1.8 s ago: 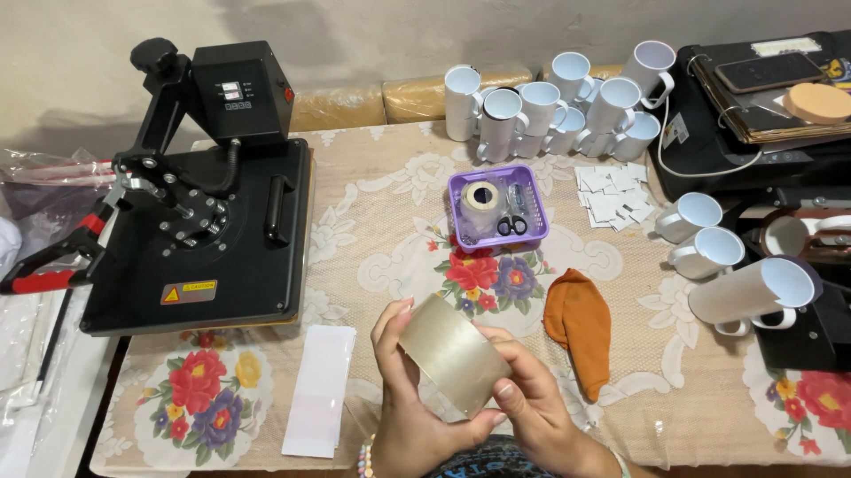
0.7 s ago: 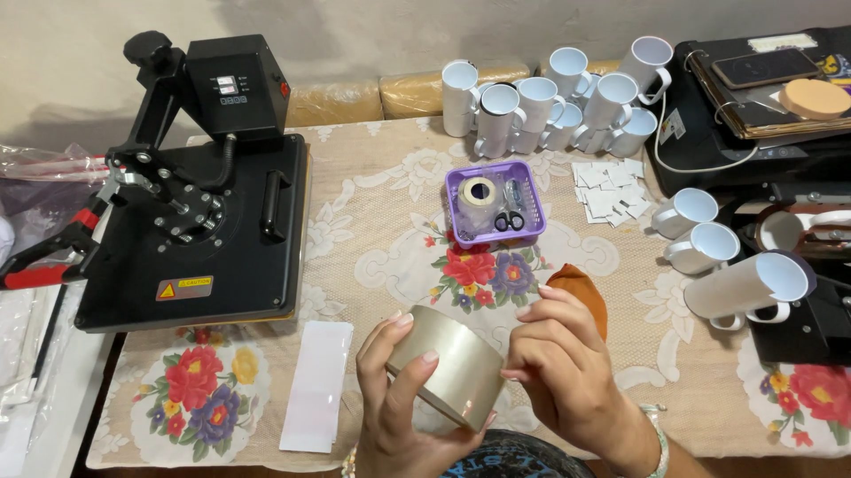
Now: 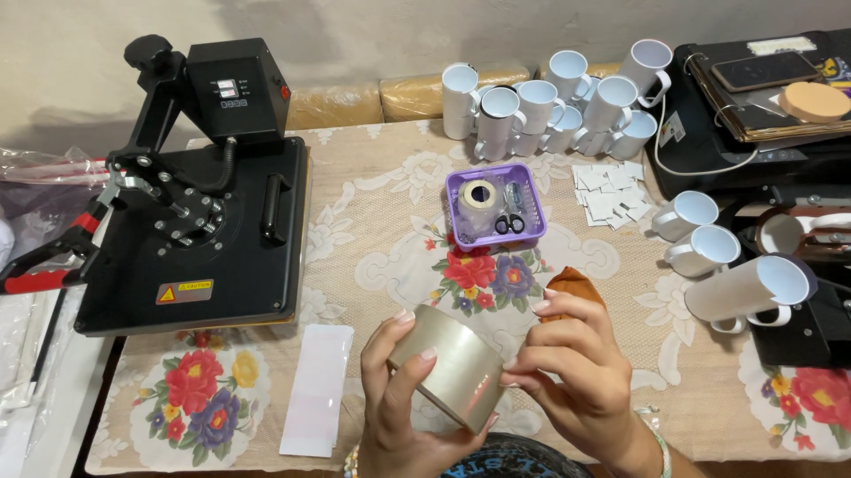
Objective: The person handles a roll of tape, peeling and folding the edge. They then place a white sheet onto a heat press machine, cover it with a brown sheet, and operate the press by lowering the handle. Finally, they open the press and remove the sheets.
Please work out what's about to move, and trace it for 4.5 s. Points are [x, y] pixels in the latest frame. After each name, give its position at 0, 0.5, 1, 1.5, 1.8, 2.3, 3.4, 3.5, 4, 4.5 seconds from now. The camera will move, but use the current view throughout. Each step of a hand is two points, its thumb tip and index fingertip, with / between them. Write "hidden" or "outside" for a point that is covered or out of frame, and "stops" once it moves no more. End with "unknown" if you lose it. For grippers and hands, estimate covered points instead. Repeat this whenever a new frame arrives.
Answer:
wide roll of clear packing tape: [448, 368] [451, 344] [544, 278] [614, 254] [613, 257] [590, 282] [572, 284] [570, 286] [547, 300] [558, 294]
left hand: [495, 407]/[429, 361] [490, 400]/[415, 314] [507, 286]/[511, 265] [577, 267]/[575, 262] [583, 279]/[581, 271] [566, 281]/[572, 271] [551, 275]/[555, 274] [549, 281]/[552, 275] [537, 286]/[536, 289] [554, 283]/[547, 260]
right hand: [512, 378]/[513, 365] [522, 387]/[502, 325] [531, 325]/[537, 299] [595, 301]/[593, 278] [602, 298]/[605, 271] [575, 297]/[588, 262] [576, 280]/[578, 276] [571, 280]/[579, 274] [563, 286]/[577, 280] [577, 286]/[593, 261]

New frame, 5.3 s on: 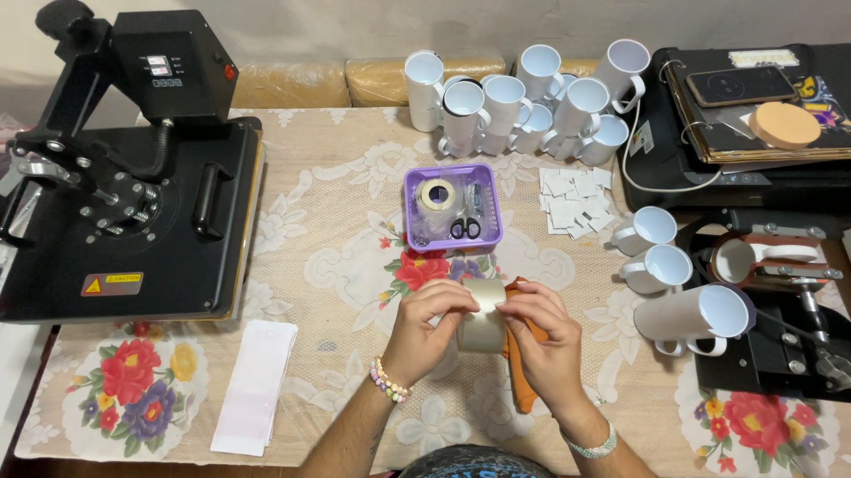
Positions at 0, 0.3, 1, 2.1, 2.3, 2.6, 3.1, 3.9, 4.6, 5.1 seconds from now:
wide roll of clear packing tape: [483, 316] [484, 322] [476, 332] [467, 341] [473, 341] [481, 339] [474, 333] [467, 341] [489, 327] [497, 328]
left hand: [464, 305]/[476, 311] [480, 312]/[486, 307] [469, 327]/[475, 320] [468, 339]/[473, 328] [470, 339]/[476, 333] [470, 337]/[475, 335] [458, 308]/[460, 313] [470, 321]/[471, 295] [457, 339]/[464, 322] [463, 343]/[458, 342]
right hand: [506, 313]/[499, 309] [509, 317]/[495, 306] [498, 325]/[495, 314] [485, 337]/[485, 330] [489, 338]/[487, 332] [491, 336]/[492, 333] [470, 348]/[478, 356] [465, 378]/[475, 373] [471, 376]/[482, 366] [476, 379]/[484, 363]

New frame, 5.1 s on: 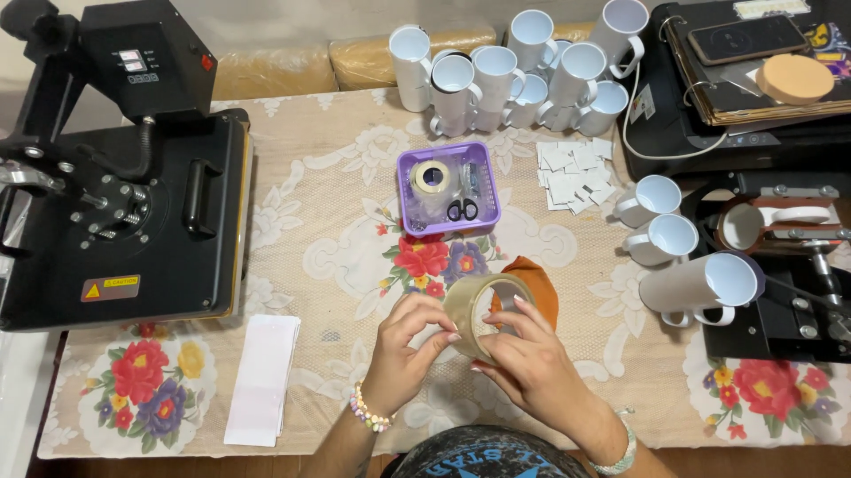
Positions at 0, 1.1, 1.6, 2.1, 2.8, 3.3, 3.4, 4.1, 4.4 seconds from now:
wide roll of clear packing tape: [488, 316] outside outside outside hidden hidden hidden hidden hidden
left hand: [457, 331]/[452, 330] [413, 313]/[411, 304] [469, 283]/[473, 280] [473, 282]/[482, 263] [326, 457]/[305, 341] outside/[186, 477] outside [142, 449]/[160, 432] [213, 371]/[227, 363]
right hand: [473, 366]/[481, 349] outside [834, 58]/outside [587, 234]/[573, 166] [417, 391]/[368, 302] outside outside [273, 365]/[312, 342] [278, 368]/[298, 361]

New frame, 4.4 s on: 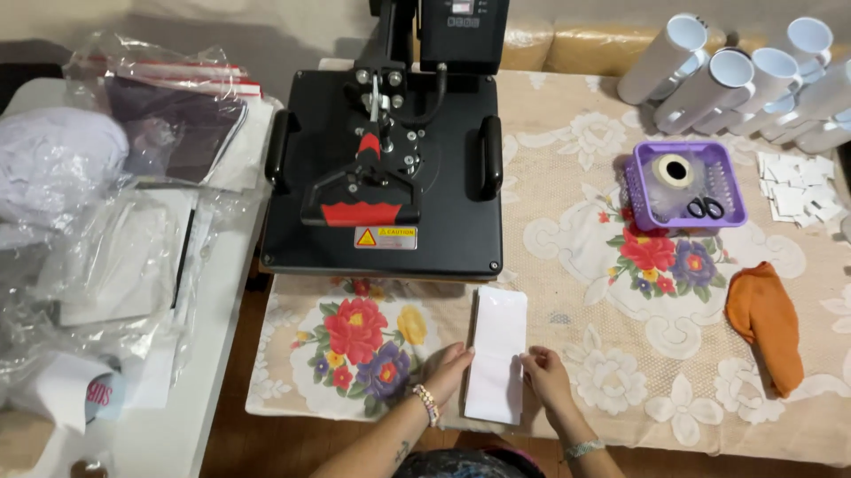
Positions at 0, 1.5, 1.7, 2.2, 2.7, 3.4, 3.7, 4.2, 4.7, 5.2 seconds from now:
red and black heat press lever handle: [362, 202] [366, 213] [377, 215] [376, 218] [369, 215] [362, 216] [368, 217] stops
left hand: [472, 350]/[463, 343] [295, 181]/[274, 161] [296, 148]/[268, 116] [299, 149]/[286, 123] [295, 145]/[285, 118] [291, 146]/[276, 108] [295, 148]/[287, 122] [294, 147]/[287, 114] [297, 148]/[291, 124] [298, 148]/[292, 124]
right hand: [523, 355]/[530, 349] [339, 235]/[318, 180] [342, 219]/[331, 172] [348, 210]/[343, 174] [338, 205]/[332, 172] [335, 196]/[325, 170] [335, 199]/[331, 188] [340, 203]/[329, 182] [336, 202]/[328, 182] [333, 205]/[327, 179]

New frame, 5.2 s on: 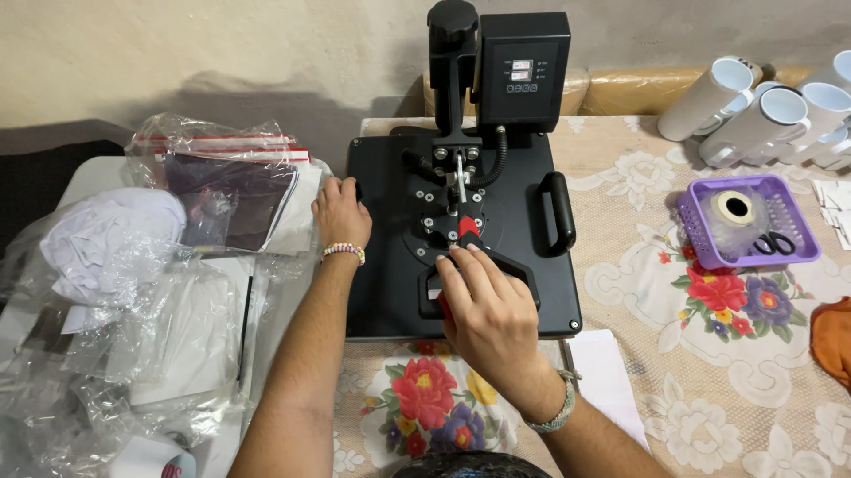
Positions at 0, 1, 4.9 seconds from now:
right hand: [446, 284]/[439, 259] [450, 289]/[439, 260] [597, 466]/[582, 448]

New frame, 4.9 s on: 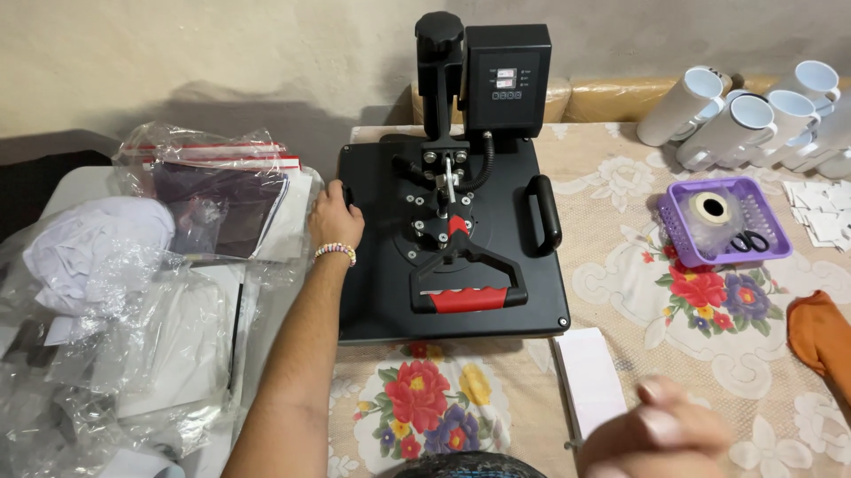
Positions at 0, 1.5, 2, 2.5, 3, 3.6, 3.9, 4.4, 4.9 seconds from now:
red and black heat press lever handle: [467, 287] [466, 292] [465, 291] [466, 289] [466, 288] [467, 260] [471, 140] outside [439, 6]
right hand: [577, 457]/[562, 440] [463, 277]/[438, 253] [452, 278]/[438, 257] [456, 283]/[440, 255] [456, 291]/[440, 253] [460, 266]/[442, 240] [474, 158]/[467, 152] outside [435, 20]/[449, 1]

